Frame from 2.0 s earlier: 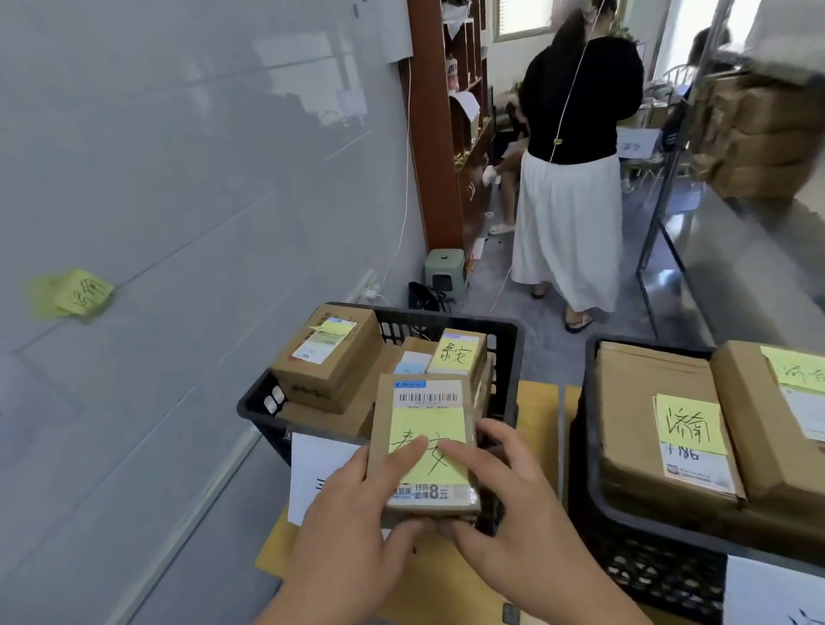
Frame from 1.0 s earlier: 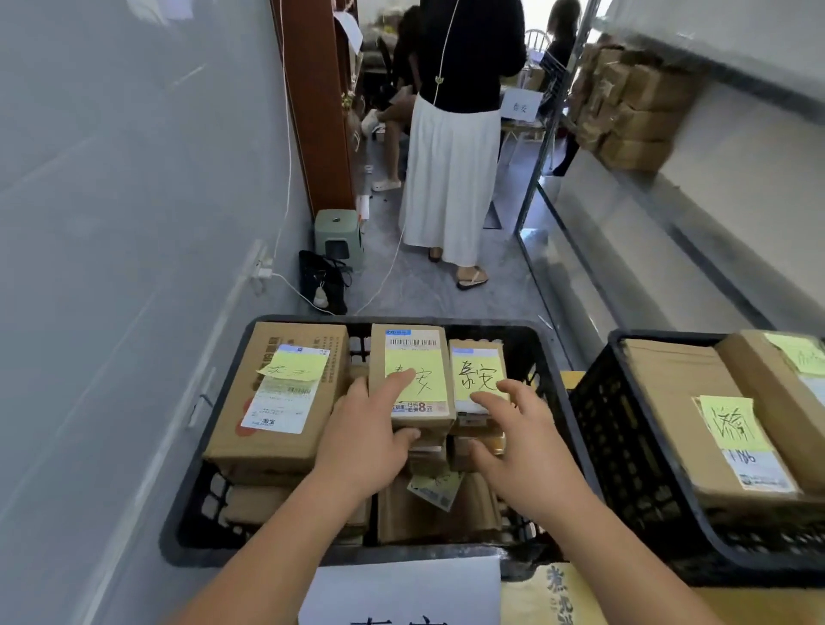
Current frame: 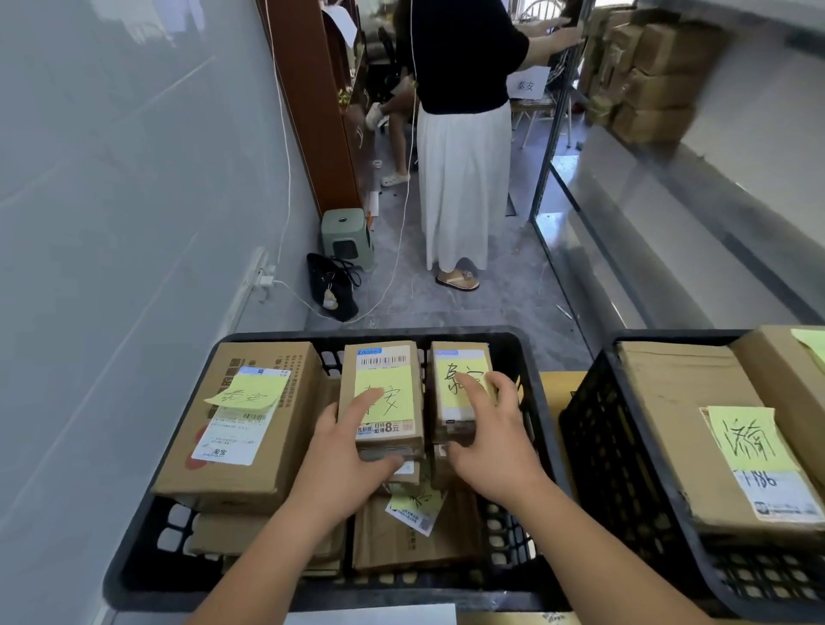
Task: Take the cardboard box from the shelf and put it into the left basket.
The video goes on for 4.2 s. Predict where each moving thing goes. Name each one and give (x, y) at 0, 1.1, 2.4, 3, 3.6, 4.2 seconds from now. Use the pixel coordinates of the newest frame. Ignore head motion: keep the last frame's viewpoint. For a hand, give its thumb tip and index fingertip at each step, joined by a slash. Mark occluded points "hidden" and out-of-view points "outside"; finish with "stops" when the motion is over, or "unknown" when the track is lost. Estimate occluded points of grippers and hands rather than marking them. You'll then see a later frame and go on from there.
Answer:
cardboard box with yellow note and barcode label: (383, 397) (374, 393) (366, 384) stops
small narrow cardboard box with yellow note: (462, 388) (442, 385) (451, 386) stops
left hand: (396, 456)/(381, 385) (364, 444)/(361, 381) outside unknown
right hand: (448, 444)/(454, 374) (446, 395)/(463, 369) outside unknown

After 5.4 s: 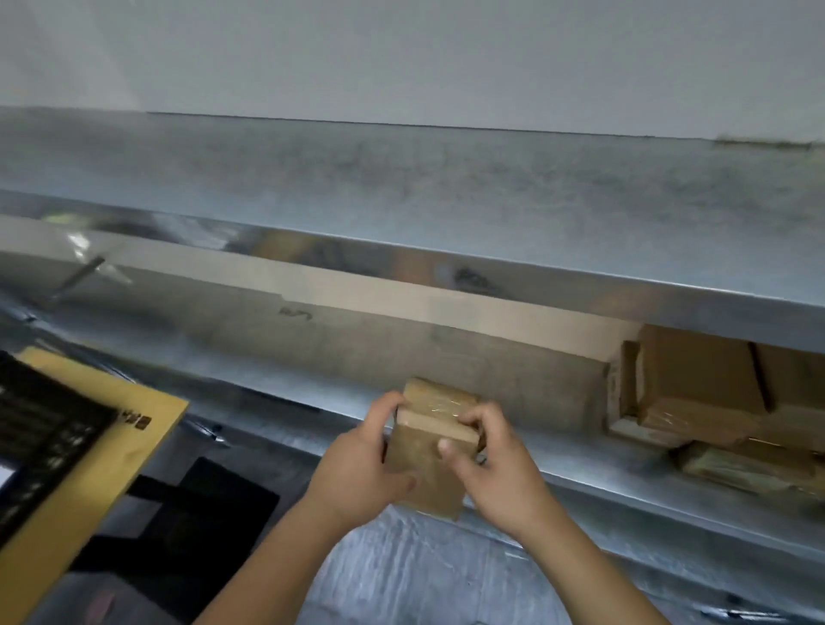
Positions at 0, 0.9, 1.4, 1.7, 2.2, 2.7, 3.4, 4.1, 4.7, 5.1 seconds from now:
cardboard box with yellow note marked 7786: (432, 447) outside outside outside hidden hidden hidden hidden hidden hidden
left hand: (416, 478)/(411, 404) outside outside outside unknown
right hand: (442, 443)/(460, 427) outside outside outside unknown

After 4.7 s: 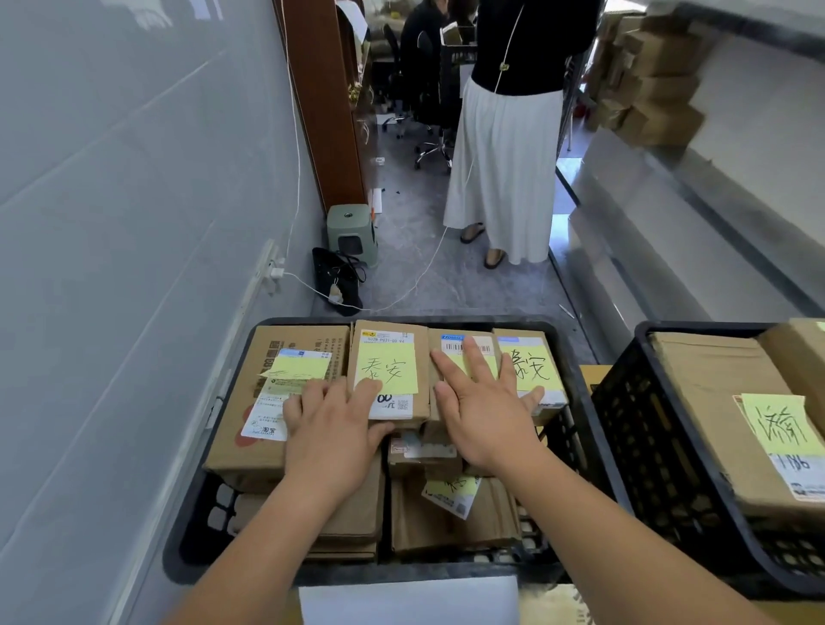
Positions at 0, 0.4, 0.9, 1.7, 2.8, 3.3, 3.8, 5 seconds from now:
left hand: (392, 412)/(376, 382) (387, 417)/(377, 382) (468, 473)/(456, 397) unknown
right hand: (441, 378)/(438, 346) (435, 378)/(432, 346) (506, 440)/(520, 382) unknown

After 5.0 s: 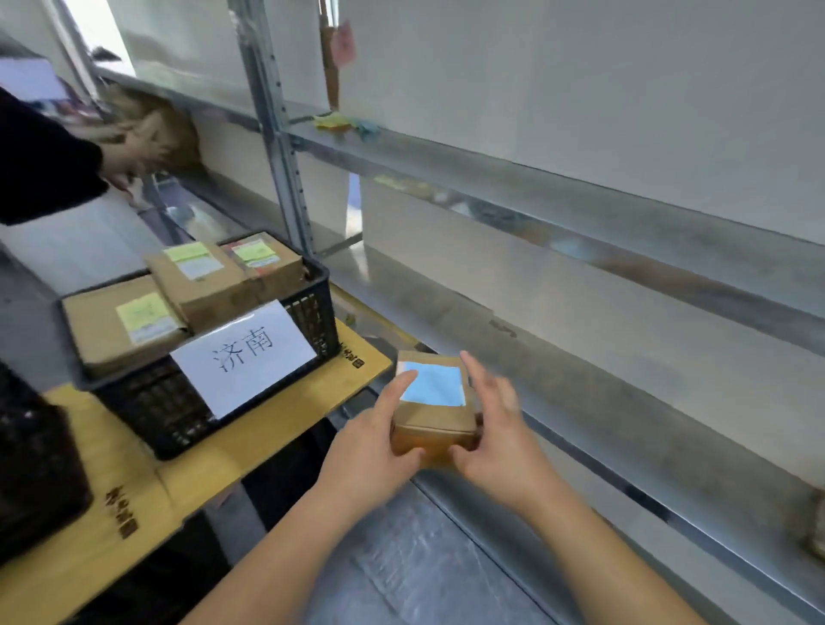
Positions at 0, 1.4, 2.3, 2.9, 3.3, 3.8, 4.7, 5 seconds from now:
cardboard box with pale blue note: (433, 403) outside outside outside outside outside outside outside
left hand: (426, 448)/(412, 367) outside outside outside outside outside outside outside
right hand: (456, 449)/(463, 354) outside outside outside outside outside outside outside

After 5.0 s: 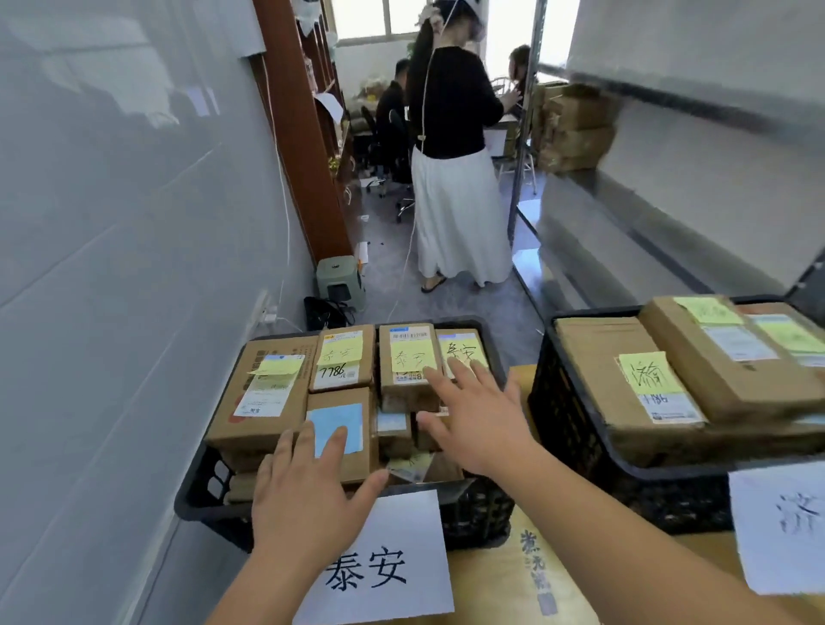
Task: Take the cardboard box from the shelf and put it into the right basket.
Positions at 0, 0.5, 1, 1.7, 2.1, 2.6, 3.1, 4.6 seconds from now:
left hand: (385, 465)/(343, 419) (535, 561)/(508, 464) outside unknown
right hand: (420, 405)/(426, 357) (577, 522)/(602, 452) outside unknown

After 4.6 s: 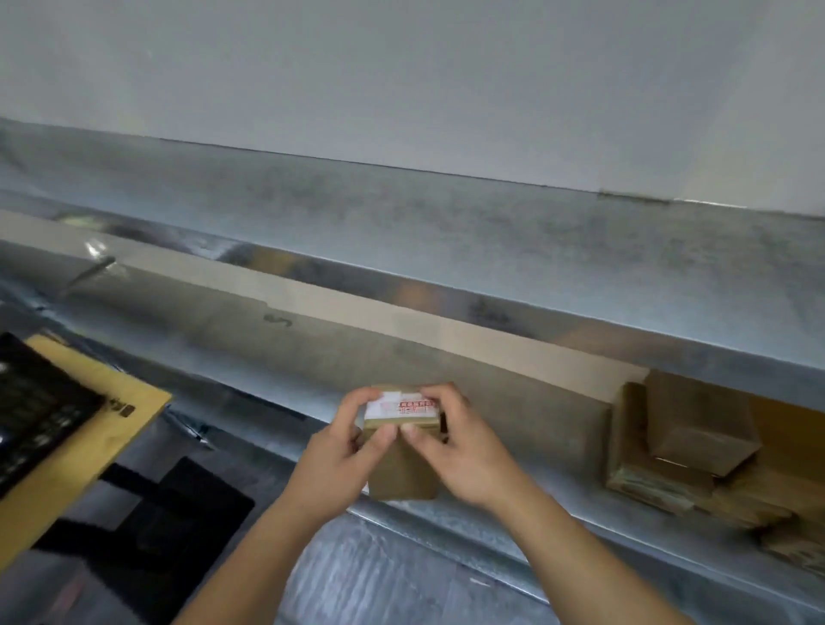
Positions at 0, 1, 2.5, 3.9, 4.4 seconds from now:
flat cardboard box with blue 济南 note: (402, 445) outside outside outside outside
left hand: (397, 430)/(386, 400) outside outside outside outside
right hand: (407, 423)/(416, 402) outside outside outside outside

